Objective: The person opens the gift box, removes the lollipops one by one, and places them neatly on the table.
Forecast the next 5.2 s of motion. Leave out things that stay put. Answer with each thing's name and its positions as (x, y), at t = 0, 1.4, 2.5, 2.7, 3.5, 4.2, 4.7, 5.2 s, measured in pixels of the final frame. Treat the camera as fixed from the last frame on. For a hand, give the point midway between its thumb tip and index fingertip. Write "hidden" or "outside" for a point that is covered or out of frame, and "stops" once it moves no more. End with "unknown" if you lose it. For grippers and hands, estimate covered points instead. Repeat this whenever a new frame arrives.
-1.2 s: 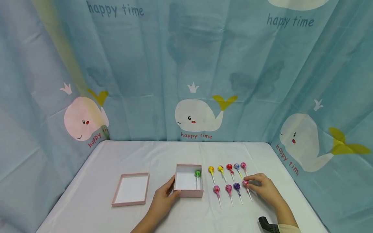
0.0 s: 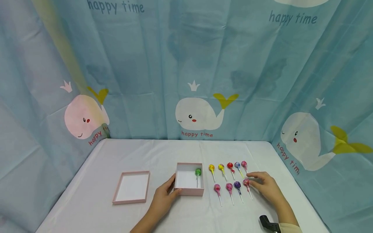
right hand: (245, 179) (217, 165) (191, 174) (190, 175) (188, 174) (188, 176) (184, 174) (181, 177)

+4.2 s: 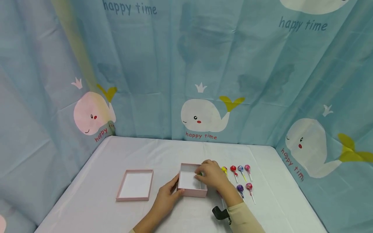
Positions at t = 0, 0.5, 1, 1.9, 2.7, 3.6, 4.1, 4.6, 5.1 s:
green lollipop: (200, 176) (200, 176) (200, 176) (193, 177) (193, 175) (205, 167) (219, 165) (235, 168) (252, 172)
right hand: (192, 176) (188, 175) (185, 177) (184, 179) (184, 173) (198, 165) (213, 164) (229, 166) (247, 170)

